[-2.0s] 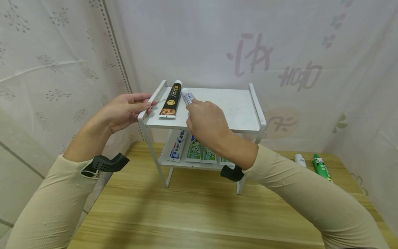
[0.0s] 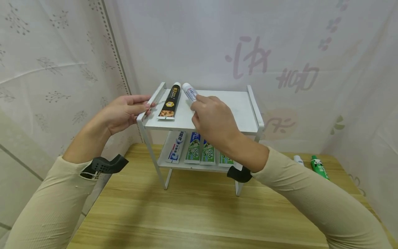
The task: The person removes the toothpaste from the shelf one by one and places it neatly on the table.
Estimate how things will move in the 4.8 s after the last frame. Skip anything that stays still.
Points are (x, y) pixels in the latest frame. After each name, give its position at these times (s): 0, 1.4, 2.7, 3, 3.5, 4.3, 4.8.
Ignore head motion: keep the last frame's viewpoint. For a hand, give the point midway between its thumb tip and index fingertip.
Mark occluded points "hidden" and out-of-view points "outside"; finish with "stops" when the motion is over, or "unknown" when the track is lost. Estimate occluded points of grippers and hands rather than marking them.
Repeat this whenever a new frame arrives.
small white and green toothpaste tube: (195, 99) (264, 87) (291, 141) (288, 150) (283, 163) (284, 174) (284, 175)
right hand: (191, 111) (261, 96) (288, 149) (285, 158) (279, 168) (279, 178) (279, 181)

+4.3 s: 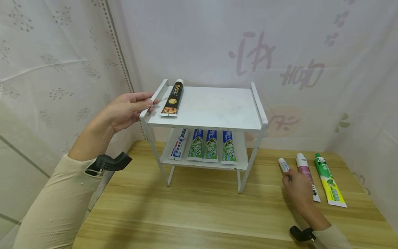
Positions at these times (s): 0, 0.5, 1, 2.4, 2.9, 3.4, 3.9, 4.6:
right hand: (282, 176) (282, 179) (282, 179) (281, 179) (280, 176) (279, 166) (283, 152) (281, 126)

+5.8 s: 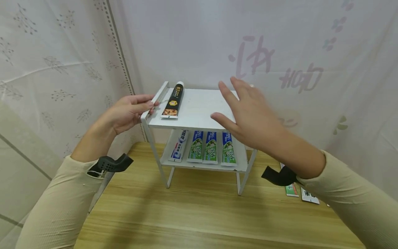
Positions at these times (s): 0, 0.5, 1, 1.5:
right hand: (211, 98) (184, 97) (158, 101) (151, 107)

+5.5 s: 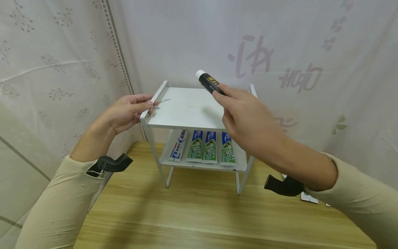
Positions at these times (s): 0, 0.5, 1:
black and gold toothpaste tube: (217, 90) (250, 92) (284, 99)
right hand: (215, 100) (250, 102) (284, 107)

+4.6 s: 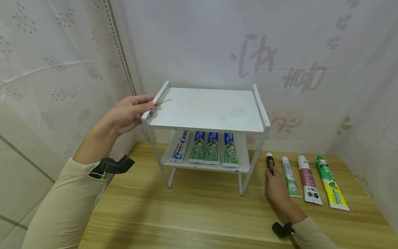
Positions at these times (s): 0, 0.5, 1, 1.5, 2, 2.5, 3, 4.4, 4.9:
right hand: (263, 176) (263, 175) (261, 172) (260, 174) (256, 184) (240, 197) (219, 191) (216, 148) (219, 149)

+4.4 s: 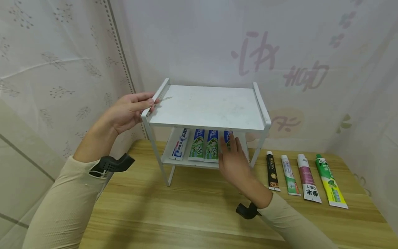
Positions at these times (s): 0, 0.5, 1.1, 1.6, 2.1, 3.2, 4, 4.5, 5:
blue and green Crest toothpaste tube: (228, 143) (228, 143) (228, 143) (228, 144) (227, 144) (238, 166) (265, 189) (283, 198) (305, 202)
right hand: (217, 146) (219, 146) (219, 147) (221, 148) (221, 148) (235, 180) (264, 208) (282, 217) (301, 218)

